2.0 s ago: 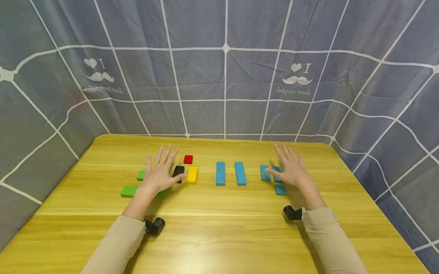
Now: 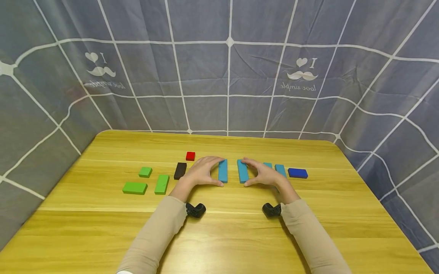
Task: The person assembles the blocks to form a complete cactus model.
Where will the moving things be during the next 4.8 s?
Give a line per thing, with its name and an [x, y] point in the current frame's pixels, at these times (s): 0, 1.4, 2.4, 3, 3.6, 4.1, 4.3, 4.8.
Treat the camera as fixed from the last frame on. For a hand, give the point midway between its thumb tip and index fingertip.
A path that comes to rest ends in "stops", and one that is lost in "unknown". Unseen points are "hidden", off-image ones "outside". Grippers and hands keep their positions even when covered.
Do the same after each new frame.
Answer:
long light blue block: [223, 170] [228, 197] [230, 227] [230, 230] [231, 234] stops
long light blue block: [243, 171] [243, 171] [243, 171] [242, 170] [238, 174] [233, 188] [232, 191] [231, 194]
left hand: [222, 172] [227, 199] [230, 229] [230, 234] [230, 239] [231, 236] [229, 227] [228, 226]

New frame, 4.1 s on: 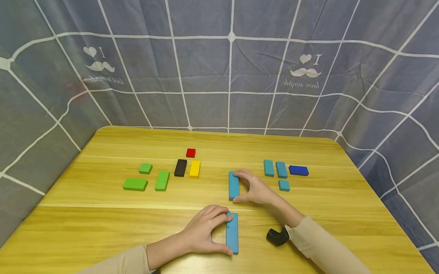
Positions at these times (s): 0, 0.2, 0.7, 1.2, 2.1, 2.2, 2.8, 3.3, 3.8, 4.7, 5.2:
long light blue block: [234, 186] [233, 189] [232, 192] [231, 196] stops
small light blue square block: [284, 185] [284, 185] [284, 185] [284, 185] [284, 185] [284, 185] [284, 185] [284, 185] [284, 185] [283, 183] [256, 171]
left hand: [231, 234] [230, 225] [229, 224] [228, 216] [229, 211] stops
right hand: [230, 187] [229, 191] [229, 190] [229, 192] [230, 196] [230, 196] [232, 193] [265, 178] [284, 184] [285, 184] [257, 171]

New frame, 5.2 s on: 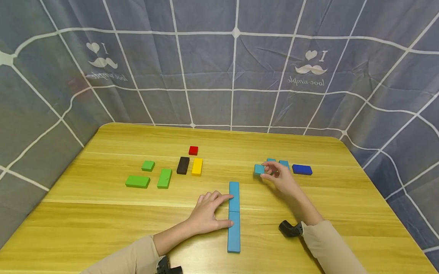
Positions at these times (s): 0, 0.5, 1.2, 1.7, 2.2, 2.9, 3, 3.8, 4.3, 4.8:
small light blue square block: [259, 170] [238, 172] [235, 175] stops
right hand: [260, 170] [238, 173] [234, 175] [235, 175] [235, 176] [235, 176] [235, 176] [295, 159] [307, 167] [307, 169]

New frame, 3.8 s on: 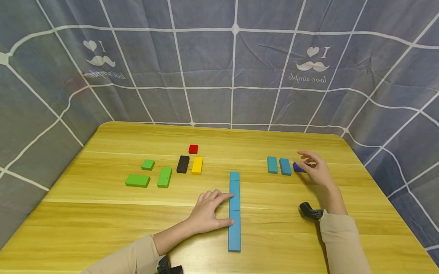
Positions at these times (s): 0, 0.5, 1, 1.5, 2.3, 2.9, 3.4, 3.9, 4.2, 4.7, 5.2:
dark blue block: [300, 167] [300, 167] [303, 168] [295, 163] [254, 188] [250, 192] stops
right hand: [296, 158] [307, 166] [307, 168] [299, 165] [259, 189] [254, 194] [253, 196] [266, 173] [272, 164] stops

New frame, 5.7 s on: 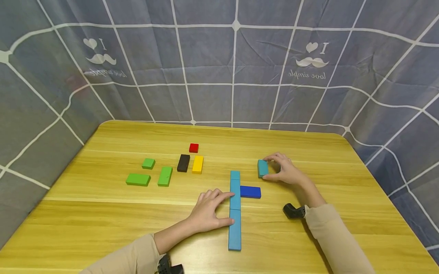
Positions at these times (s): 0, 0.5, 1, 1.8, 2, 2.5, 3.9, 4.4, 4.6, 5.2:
medium light blue block: [263, 169] [258, 174] stops
medium light blue block: [286, 163] [286, 163] [286, 163] [286, 163] [286, 163] [286, 163] [286, 163] [286, 161] [280, 159] [260, 157]
right hand: [262, 169] [256, 175] [257, 172] [257, 174] [257, 175] [257, 175] [287, 164] [286, 162] [280, 159] [260, 157]

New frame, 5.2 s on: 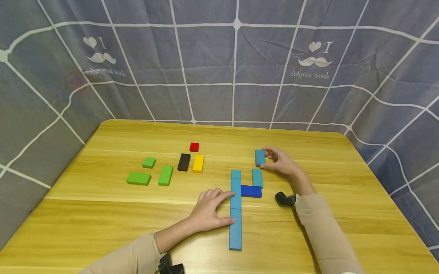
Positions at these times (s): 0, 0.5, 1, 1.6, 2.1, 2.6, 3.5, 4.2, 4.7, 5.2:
left hand: [233, 208] [233, 207] [233, 207] [233, 207] [233, 208] [233, 207] [233, 207] [220, 185] [198, 162] [197, 163]
right hand: [260, 158] [255, 159] [256, 157] [256, 159] [256, 159] [258, 159] [255, 170] stops

